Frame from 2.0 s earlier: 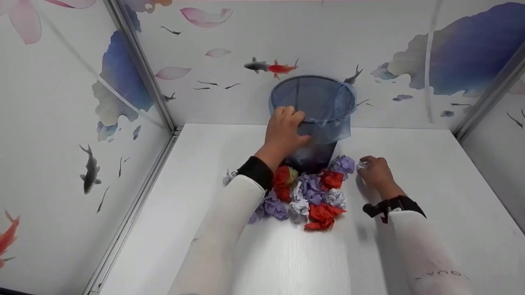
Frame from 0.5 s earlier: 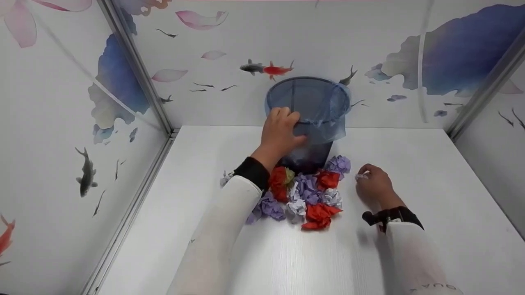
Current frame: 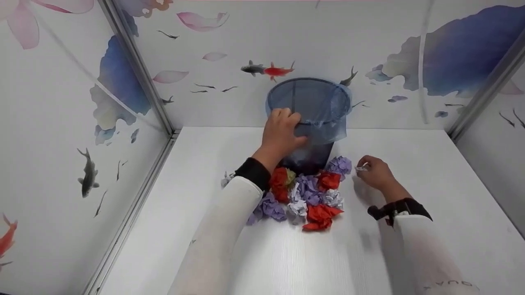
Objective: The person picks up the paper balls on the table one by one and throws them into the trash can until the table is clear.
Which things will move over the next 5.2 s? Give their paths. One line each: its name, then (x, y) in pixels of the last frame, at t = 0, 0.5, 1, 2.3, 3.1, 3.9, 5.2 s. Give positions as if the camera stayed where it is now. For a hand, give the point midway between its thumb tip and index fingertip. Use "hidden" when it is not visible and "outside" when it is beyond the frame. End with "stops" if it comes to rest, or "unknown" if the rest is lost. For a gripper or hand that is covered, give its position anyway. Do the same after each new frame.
white crumpled paper ball: (363, 168) (370, 132) (352, 90) hidden hidden hidden hidden
right hand: (361, 170) (367, 135) (354, 94) (325, 108) (354, 103) (355, 135) (338, 167)

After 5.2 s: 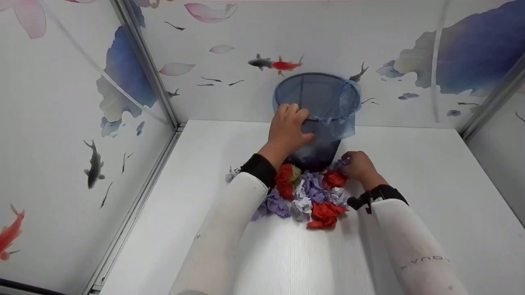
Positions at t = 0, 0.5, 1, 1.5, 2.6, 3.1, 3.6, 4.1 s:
purple crumpled paper ball: (344, 163) (349, 169) (352, 172) (353, 174) (353, 176) (354, 176) (361, 162) (377, 115)
right hand: (344, 164) (351, 169) (354, 174) (355, 177) (356, 180) (355, 180) (361, 162) (374, 114)

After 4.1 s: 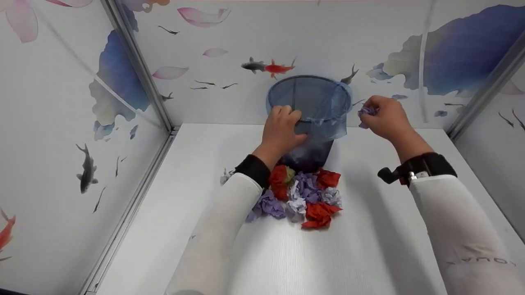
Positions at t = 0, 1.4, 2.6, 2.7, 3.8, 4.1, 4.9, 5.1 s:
purple crumpled paper ball: (367, 116) (329, 103) hidden hidden hidden hidden hidden hidden
small red crumpled paper ball: (328, 179) (328, 179) (328, 179) (328, 179) (329, 178) (331, 179) (337, 179) (339, 179)
right hand: (365, 115) (331, 103) (345, 140) (340, 147) (330, 181) (334, 180) (341, 178) (342, 177)

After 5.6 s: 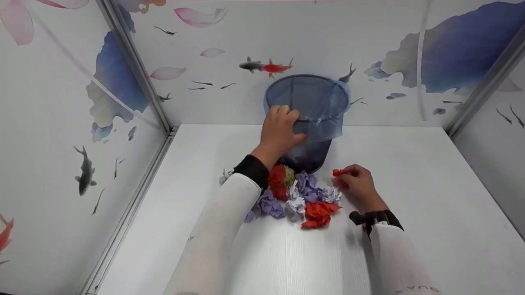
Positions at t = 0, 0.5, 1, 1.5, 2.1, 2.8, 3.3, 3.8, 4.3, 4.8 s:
small red crumpled paper ball: (340, 176) (341, 176) (339, 177) (352, 158) (360, 97) (327, 86) (320, 97) hidden hidden hidden
right hand: (343, 174) (344, 173) (343, 175) (354, 153) (362, 96) (331, 84) (323, 96) (330, 108) (336, 153) (317, 205)

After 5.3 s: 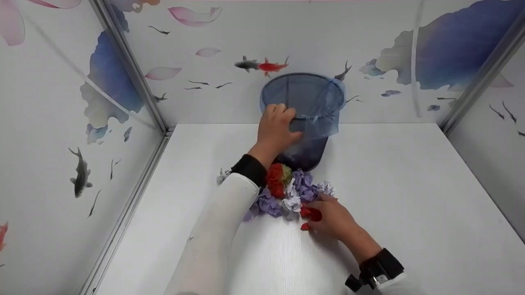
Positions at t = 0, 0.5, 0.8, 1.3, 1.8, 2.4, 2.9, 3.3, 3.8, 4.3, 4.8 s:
large red crumpled paper ball: (312, 216) (313, 218) (314, 218) (317, 219) (317, 218) (317, 218) (317, 218) (319, 215) (326, 196) (336, 161) (335, 110)
right hand: (309, 216) (317, 221) (318, 222) (320, 222) (320, 222) (321, 222) (320, 223) (322, 219) (327, 201) (336, 165) (336, 116)

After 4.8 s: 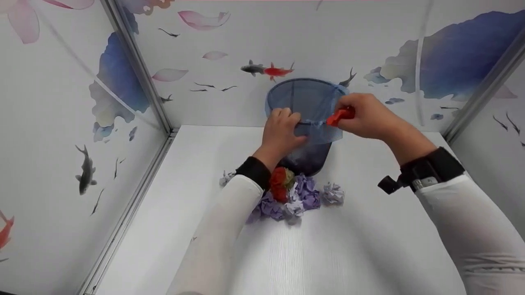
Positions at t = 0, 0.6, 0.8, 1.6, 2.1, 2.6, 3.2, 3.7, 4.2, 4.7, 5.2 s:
large red crumpled paper ball: (340, 116) (324, 95) (321, 98) (320, 110) hidden hidden hidden hidden hidden hidden hidden
right hand: (340, 122) (323, 98) (321, 101) (320, 109) (322, 113) (336, 127) (336, 176) (332, 193) (332, 197) stops

